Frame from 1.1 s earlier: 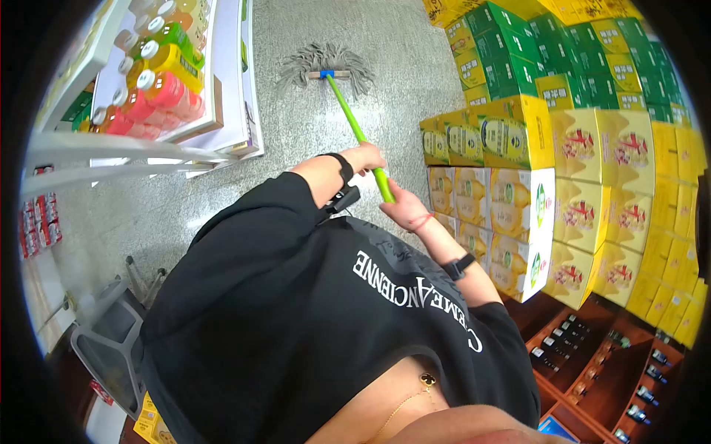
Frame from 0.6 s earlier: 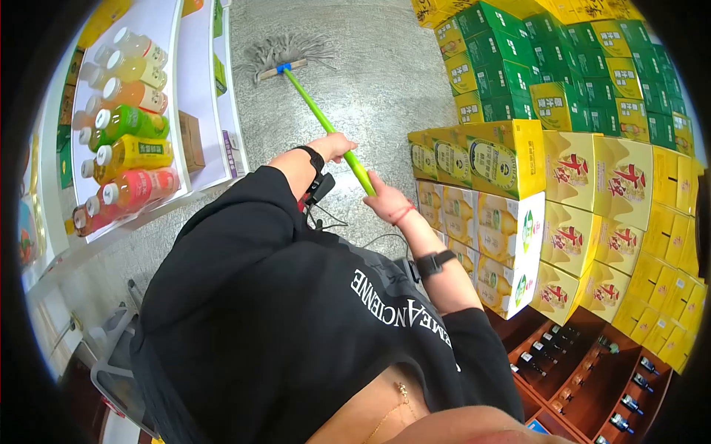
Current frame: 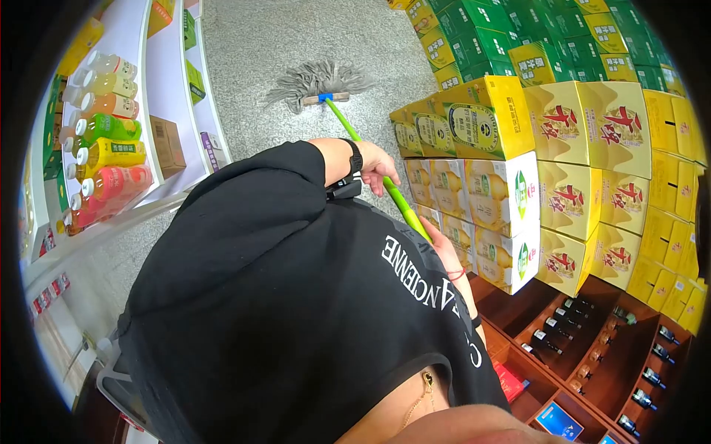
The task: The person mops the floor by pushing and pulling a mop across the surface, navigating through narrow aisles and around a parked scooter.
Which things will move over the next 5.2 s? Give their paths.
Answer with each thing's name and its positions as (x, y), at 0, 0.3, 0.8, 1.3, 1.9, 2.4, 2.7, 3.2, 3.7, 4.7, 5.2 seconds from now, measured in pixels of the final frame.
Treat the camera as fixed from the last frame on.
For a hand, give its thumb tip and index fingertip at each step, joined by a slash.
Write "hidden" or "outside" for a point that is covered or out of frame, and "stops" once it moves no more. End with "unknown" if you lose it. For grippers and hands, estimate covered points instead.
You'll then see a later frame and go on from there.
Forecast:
grey string mop with green handle: (352, 132) (357, 88) outside outside outside outside outside outside outside hidden hidden
left hand: (398, 182)/(387, 186) (401, 139)/(389, 144) (372, 18)/(367, 27) (407, 36)/(398, 43) (430, 24)/(419, 30) outside outside outside outside unknown
right hand: (418, 235)/(421, 218) (416, 177)/(419, 163) (377, 24)/(383, 22) (417, 41)/(422, 40) (441, 25)/(444, 22) outside outside outside outside unknown

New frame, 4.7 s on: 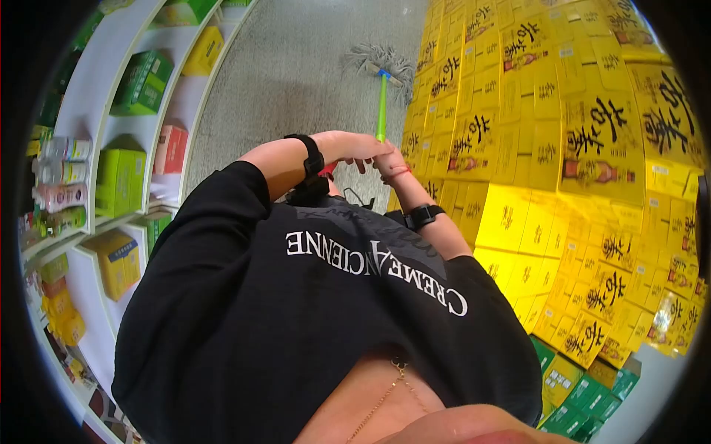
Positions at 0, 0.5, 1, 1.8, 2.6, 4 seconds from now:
grey string mop with green handle: (383, 100) (410, 14) outside outside outside outside
left hand: (390, 148)/(380, 156) (425, 46)/(412, 52) outside outside outside outside
right hand: (372, 144)/(372, 149) (399, 52)/(403, 57) outside outside outside outside

